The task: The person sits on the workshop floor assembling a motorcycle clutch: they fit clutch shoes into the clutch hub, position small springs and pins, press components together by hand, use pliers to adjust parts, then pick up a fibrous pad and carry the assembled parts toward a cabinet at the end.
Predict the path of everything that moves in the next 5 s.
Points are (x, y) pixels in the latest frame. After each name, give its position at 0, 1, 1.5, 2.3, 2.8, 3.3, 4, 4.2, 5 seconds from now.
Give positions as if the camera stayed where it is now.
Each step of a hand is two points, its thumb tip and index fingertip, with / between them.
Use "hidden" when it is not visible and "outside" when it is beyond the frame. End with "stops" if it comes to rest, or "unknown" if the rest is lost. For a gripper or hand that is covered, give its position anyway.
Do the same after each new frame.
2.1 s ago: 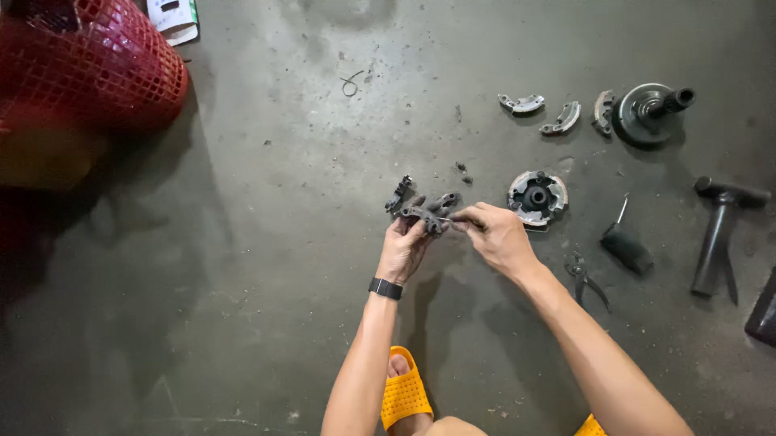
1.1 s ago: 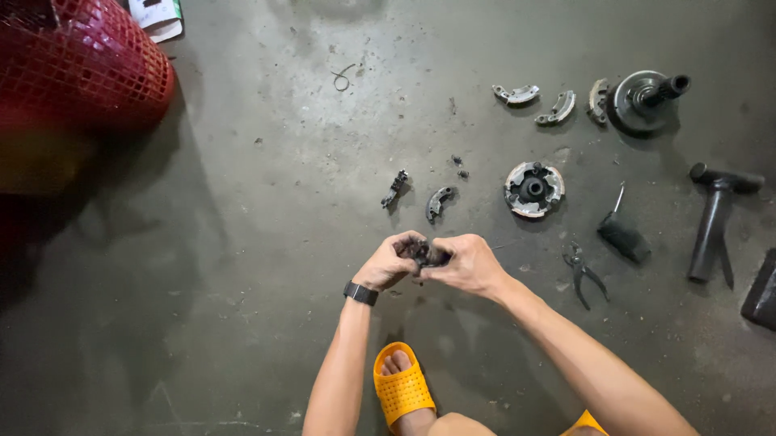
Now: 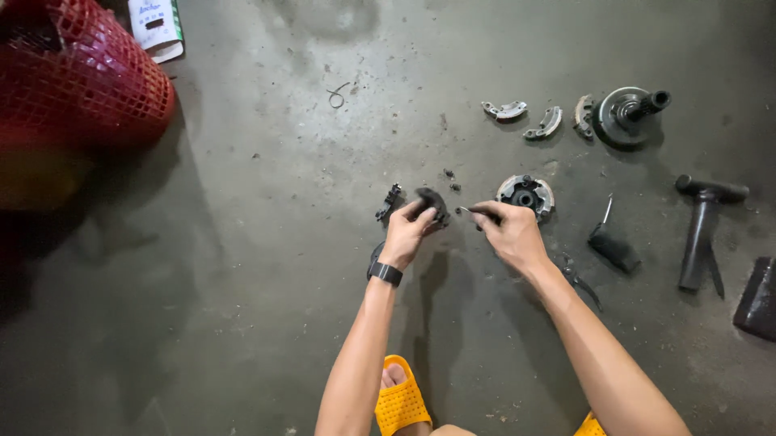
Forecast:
dark worn clutch shoe: (433, 203) (439, 223) (439, 232) (435, 228) (439, 244) stops
dark worn clutch shoe: (389, 202) (389, 202) (389, 202) (389, 202) (393, 194) (408, 201) (434, 196) (428, 194) (431, 202)
thin metal rod: (475, 212) (514, 237) (497, 241) (500, 220) (541, 224) (478, 219) (475, 225) (483, 225) (475, 226)
left hand: (431, 210)/(434, 199) (439, 209)/(444, 224) (442, 217)/(443, 229) (436, 227)/(439, 224) (420, 216)/(412, 212) (411, 210)/(405, 205) (431, 206)/(438, 208) (425, 202)/(432, 198) (429, 209)/(435, 201)
right hand: (478, 220)/(474, 210) (437, 233)/(460, 227) (455, 240)/(462, 230) (470, 215)/(479, 209) (500, 209)/(493, 205) (463, 207)/(465, 205) (459, 201)/(457, 207) (466, 197)/(461, 206) (454, 211)/(453, 217)

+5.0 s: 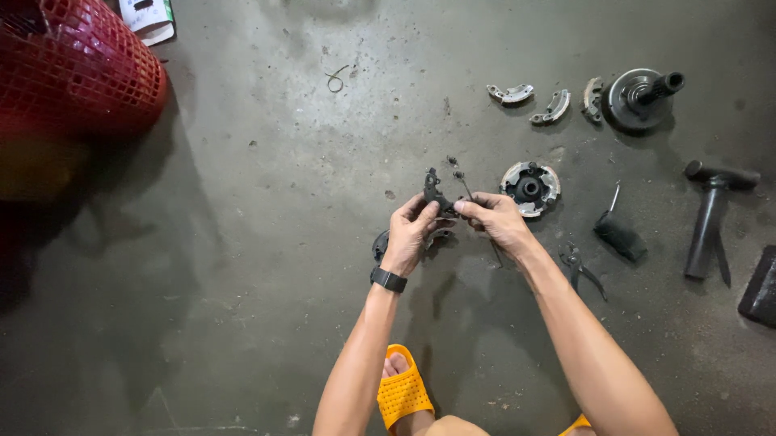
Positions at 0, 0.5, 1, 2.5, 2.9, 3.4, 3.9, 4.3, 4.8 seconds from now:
dark worn clutch shoe: (436, 197) (435, 200) (420, 201) (424, 207) (416, 207) (422, 210) (428, 215) (430, 223) (433, 231)
thin metal rod: (481, 220) (480, 221) (484, 208) hidden (549, 223) (497, 221) (495, 228) (495, 224) (493, 233)
left hand: (434, 203)/(440, 194) (439, 208)/(439, 197) (424, 205)/(425, 202) (415, 206)/(426, 206) (418, 209)/(413, 194) (415, 209)/(424, 195) (426, 204)/(429, 199) (426, 207)/(433, 213) (429, 214)/(437, 224)
right hand: (460, 205)/(458, 211) (462, 210)/(458, 208) (468, 192)/(471, 186) (455, 219)/(446, 195) (507, 194)/(501, 176) (453, 222)/(451, 215) (438, 228)/(451, 223) (443, 231)/(454, 220) (447, 235)/(464, 229)

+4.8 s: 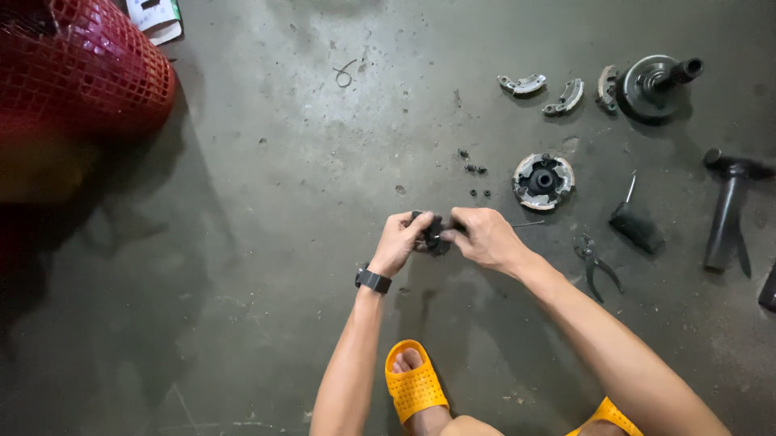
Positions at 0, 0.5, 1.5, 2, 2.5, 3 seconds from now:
dark worn clutch shoe: (443, 238) (443, 238) (443, 238) (425, 209) (395, 223) (398, 228)
dark worn clutch shoe: (430, 230) (435, 223) (385, 229) (383, 226) (336, 239) (348, 232)
thin metal rod: (490, 230) (509, 221) hidden hidden (477, 235) (477, 235)
left hand: (426, 214)/(435, 224) (421, 211)/(435, 211) (389, 239)/(374, 232) (386, 241)/(367, 212) (341, 240)/(335, 223) (353, 233)/(351, 219)
right hand: (444, 234)/(461, 227) (469, 208)/(470, 209) (457, 220)/(454, 207) (420, 221)/(407, 201) (401, 231)/(372, 202) (402, 232)/(398, 221)

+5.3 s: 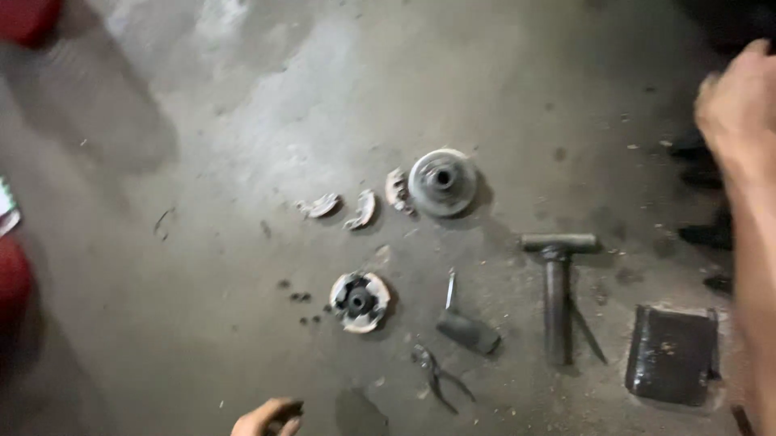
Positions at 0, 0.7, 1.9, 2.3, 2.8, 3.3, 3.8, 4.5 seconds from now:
thin metal rod: (276, 402) (276, 402) outside (388, 385) (378, 395) (365, 406) stops
round clutch hub with silver shoes: (359, 302) (301, 334) outside (299, 374) (303, 369) stops
small black rubber damper: (327, 309) (327, 309) (327, 309) (327, 309) (327, 309) (327, 309) (298, 340) (300, 356)
left hand: (296, 419)/(297, 401) (305, 375)/(315, 330) outside (298, 409)/(291, 365) (308, 404)/(260, 368) (300, 404)/(255, 367) (299, 403)/(254, 366) (294, 399)/(257, 365)
right hand: (707, 99)/(741, 85) outside outside/(329, 415) (416, 383)/(427, 375) (287, 365)/(290, 336) (308, 307)/(303, 290) (294, 347)/(290, 335) (300, 368)/(293, 354)

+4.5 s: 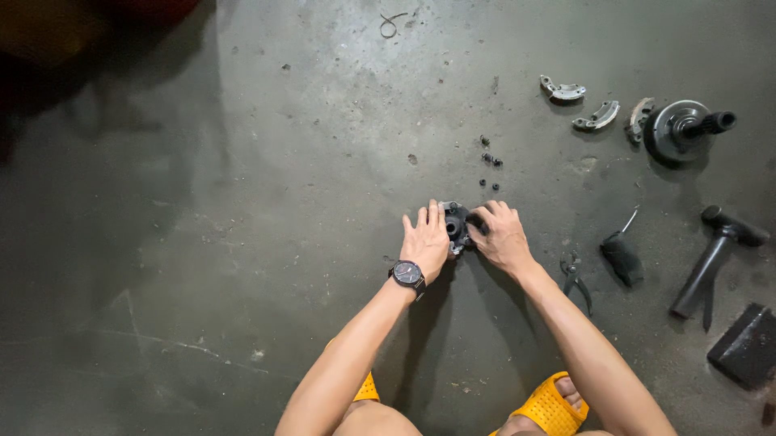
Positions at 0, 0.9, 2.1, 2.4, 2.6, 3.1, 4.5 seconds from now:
small black rubber damper: (495, 187) (495, 187) (495, 187) (495, 187) (495, 187) (495, 187) (466, 218)
left hand: (446, 249)/(438, 203) (446, 250)/(439, 204) (420, 225)/(452, 190) (456, 247)/(441, 200) (457, 262)/(446, 204) (461, 259)/(439, 204) (455, 256)/(435, 201)
right hand: (469, 229)/(472, 215) (474, 230)/(472, 213) (482, 254)/(474, 237) (487, 249)/(480, 236) (481, 227)/(496, 217) (496, 204)/(509, 206) (468, 224)/(467, 214)

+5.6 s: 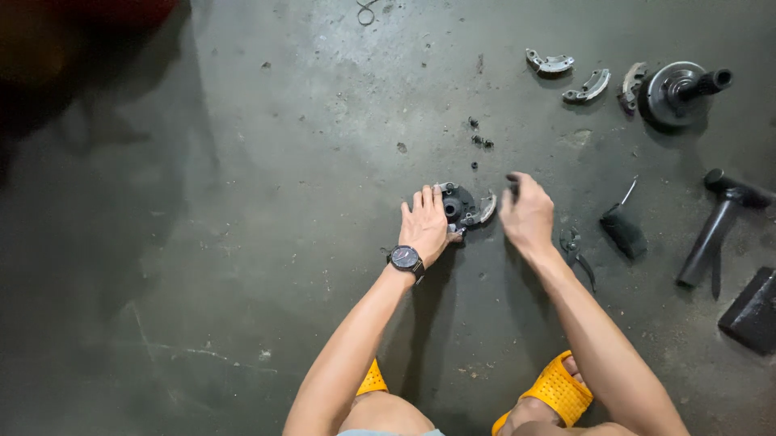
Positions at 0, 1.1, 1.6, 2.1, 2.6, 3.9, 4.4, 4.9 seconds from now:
round clutch hub with silver shoes: (451, 211) (454, 209) (454, 216) (454, 213) (450, 210) (449, 208) (445, 215) (431, 223)
small black rubber damper: (474, 166) (474, 166) (474, 166) (477, 174) (465, 195) hidden hidden hidden
small dark coil spring: (487, 143) (487, 143) (487, 143) (487, 143) (487, 143) (487, 143) (479, 160) hidden
left hand: (459, 241)/(433, 185) (457, 239)/(432, 181) (453, 243)/(439, 190) (445, 228)/(437, 186) (450, 233)/(435, 183) (449, 234)/(436, 181) (439, 207)/(430, 182) (425, 204)/(431, 202)
right hand: (497, 191)/(502, 173) (494, 233)/(480, 227) (472, 203)/(493, 197) (476, 177)/(480, 168) (468, 201)/(467, 191) (487, 196)/(483, 175) (481, 163)/(485, 162) (521, 230)/(539, 220)

